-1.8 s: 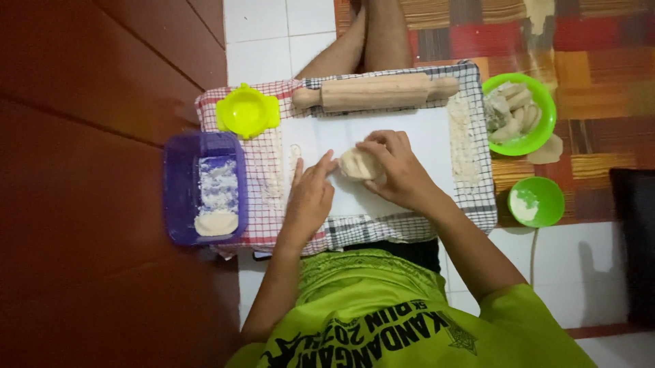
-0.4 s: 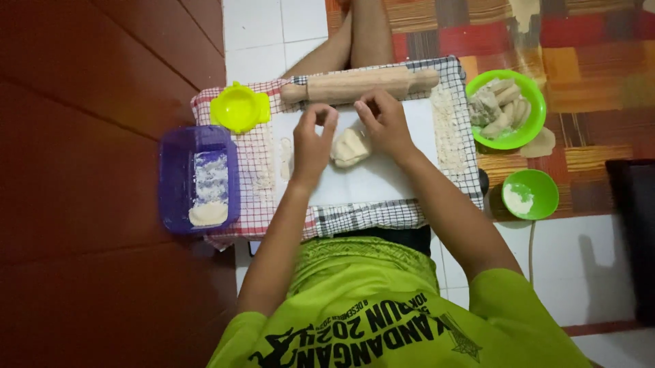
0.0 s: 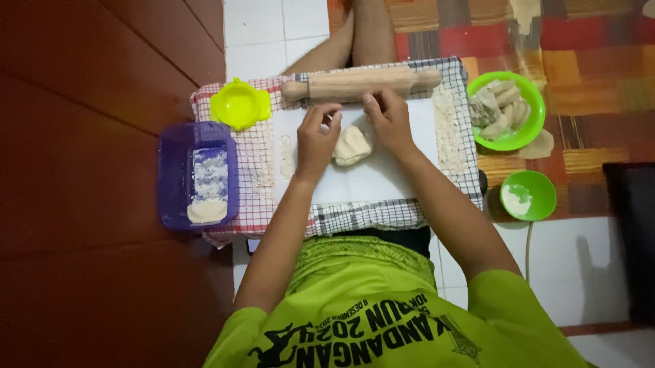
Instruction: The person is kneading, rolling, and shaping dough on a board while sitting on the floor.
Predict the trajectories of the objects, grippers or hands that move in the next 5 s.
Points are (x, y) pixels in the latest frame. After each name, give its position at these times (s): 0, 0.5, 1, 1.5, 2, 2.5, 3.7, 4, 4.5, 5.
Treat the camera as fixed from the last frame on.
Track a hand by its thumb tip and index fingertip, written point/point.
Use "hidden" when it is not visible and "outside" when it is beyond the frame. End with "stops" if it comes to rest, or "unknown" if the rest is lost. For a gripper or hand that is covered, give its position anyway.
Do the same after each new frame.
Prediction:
left hand: (339, 114)/(342, 111) (325, 113)/(332, 121) (330, 109)/(331, 110) (305, 108)/(316, 121) (320, 110)/(319, 106) (288, 113)/(296, 129) (342, 145)/(339, 125) (348, 153)/(343, 132) (343, 149)/(341, 132) (332, 140)/(333, 128)
right hand: (366, 97)/(363, 103) (381, 90)/(374, 107) (384, 84)/(377, 97) (410, 74)/(397, 91) (408, 72)/(405, 80) (450, 64)/(435, 83) (383, 123)/(353, 115) (396, 125)/(372, 115) (401, 130)/(388, 114) (405, 105)/(413, 76)

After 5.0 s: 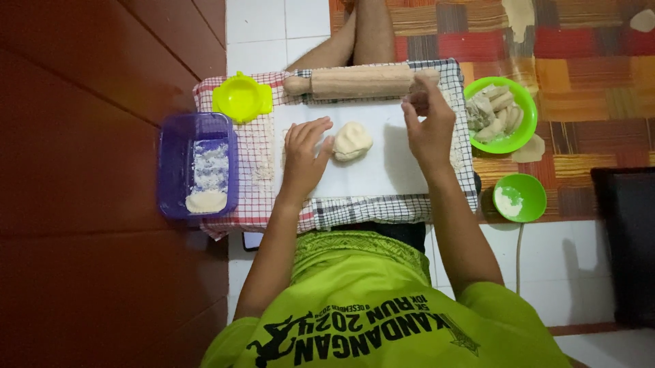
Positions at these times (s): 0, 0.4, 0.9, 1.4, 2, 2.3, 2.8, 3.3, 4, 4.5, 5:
left hand: (333, 136)/(334, 124) (338, 134)/(337, 122) (376, 139)/(372, 119) (379, 141)/(375, 125) (376, 139)/(374, 127) (375, 137)/(372, 125) (375, 137)/(372, 126) (363, 129)/(359, 137) (425, 241)/(445, 250) (326, 207)/(335, 212) (460, 275)/(471, 281)
right hand: (406, 104)/(415, 76) (397, 113)/(410, 79) (399, 118)/(417, 78) (395, 124)/(411, 76) (399, 114)/(404, 81) (397, 111)/(401, 93) (406, 111)/(408, 95) (410, 108)/(410, 101) (415, 109)/(415, 98) stops

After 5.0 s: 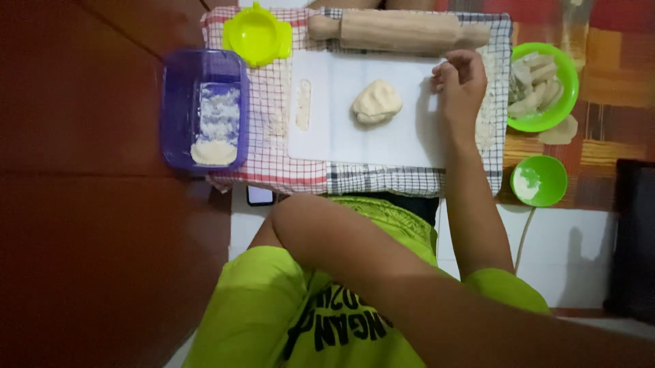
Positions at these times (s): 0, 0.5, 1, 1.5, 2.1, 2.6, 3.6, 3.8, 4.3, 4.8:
left hand: (509, 258)/(518, 265) (442, 151)/(430, 159) (349, 89)/(337, 105) (346, 84)/(343, 93) (350, 100)/(350, 95) (369, 135)/(352, 106) (398, 114)/(385, 66) (401, 93)/(393, 53) (413, 99)/(400, 72) (443, 110)/(433, 98)
right hand: (445, 70)/(446, 57) (440, 73)/(442, 59) (437, 71)/(437, 60) (439, 71)/(437, 60) (438, 71)/(435, 64) (436, 70)/(434, 62) (427, 74)/(429, 65) (423, 79)/(423, 71) (441, 69)/(432, 73) (446, 66)/(442, 67)

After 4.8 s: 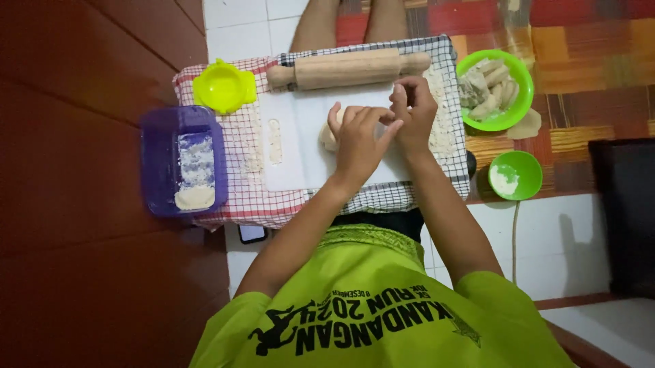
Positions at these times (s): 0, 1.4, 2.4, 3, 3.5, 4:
ball of pale dough: (332, 134) (332, 134) (345, 130) (334, 123) (319, 121) hidden
left hand: (403, 123)/(391, 115) (340, 103)/(342, 107) (368, 146)/(357, 104) (355, 127)/(342, 102) (321, 114)/(313, 98) (382, 120)/(379, 99)
right hand: (398, 83)/(396, 84) (397, 85)/(386, 82) (395, 82)/(380, 80) (378, 99)/(363, 93) (382, 97)/(367, 94) (390, 92)/(383, 83)

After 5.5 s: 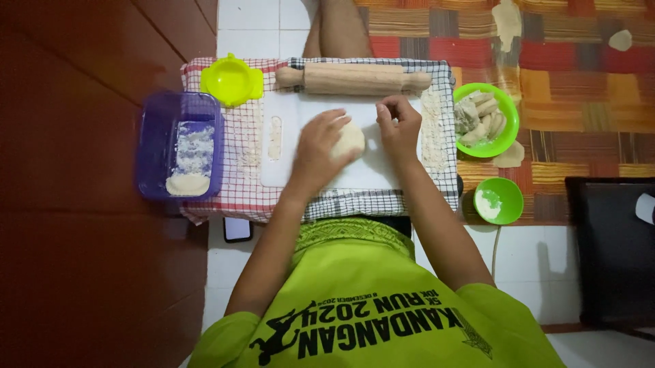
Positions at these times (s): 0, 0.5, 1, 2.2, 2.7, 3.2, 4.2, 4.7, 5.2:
ball of pale dough: (346, 140) (340, 123) (346, 133) (333, 137) (340, 137) stops
left hand: (359, 149)/(350, 122) (353, 129)/(340, 106) (356, 144)/(342, 109) (377, 159)/(359, 121) (322, 131)/(294, 110) (311, 146)/(298, 124) (312, 141)/(308, 143) (333, 157)/(323, 137) (325, 173)/(304, 145)

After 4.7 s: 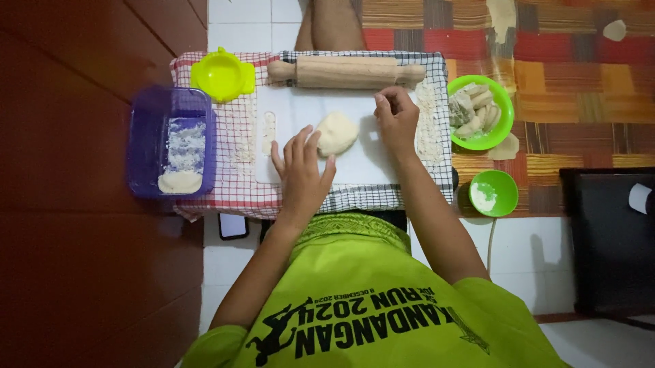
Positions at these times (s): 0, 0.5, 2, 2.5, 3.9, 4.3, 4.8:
left hand: (330, 155)/(319, 135) (322, 171)/(300, 144) (370, 150)/(354, 107) (345, 99)/(345, 103) (328, 97)/(339, 79) (290, 104)/(317, 117) (293, 108)/(309, 99)
right hand: (380, 95)/(376, 96) (380, 95)/(376, 97) (380, 98)/(376, 100) (351, 103)/(351, 105) (328, 167)/(368, 89) (310, 200)/(357, 108) (338, 171)/(346, 82)

